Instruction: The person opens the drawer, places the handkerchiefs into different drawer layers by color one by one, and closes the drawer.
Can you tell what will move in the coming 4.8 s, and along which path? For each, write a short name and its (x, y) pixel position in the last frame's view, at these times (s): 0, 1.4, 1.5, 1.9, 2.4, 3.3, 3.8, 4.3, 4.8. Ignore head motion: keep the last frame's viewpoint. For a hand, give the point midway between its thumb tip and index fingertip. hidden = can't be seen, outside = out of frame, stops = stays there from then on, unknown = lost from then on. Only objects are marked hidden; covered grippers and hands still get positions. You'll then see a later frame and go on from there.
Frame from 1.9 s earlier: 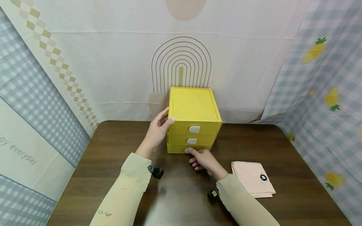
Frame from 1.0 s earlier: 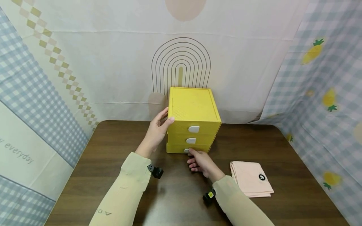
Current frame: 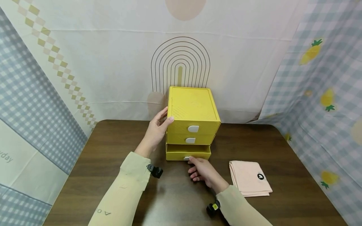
yellow drawer with white handle: (188, 153) (188, 161) stops
right hand: (190, 159) (191, 177) (191, 178) (196, 178) (220, 170) (248, 165) (251, 166) stops

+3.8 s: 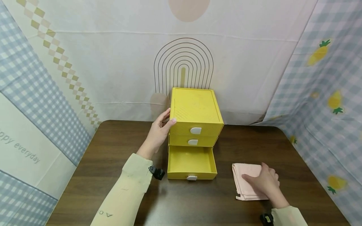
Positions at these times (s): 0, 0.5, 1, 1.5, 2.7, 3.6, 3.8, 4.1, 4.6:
folded pink handkerchief: (252, 181) (252, 182) (252, 182) (250, 182) (234, 160) (194, 156) (193, 155) (193, 156) (188, 157)
right hand: (254, 168) (256, 171) (255, 171) (256, 168) (240, 154) (197, 146) (196, 146) (197, 148) (192, 150)

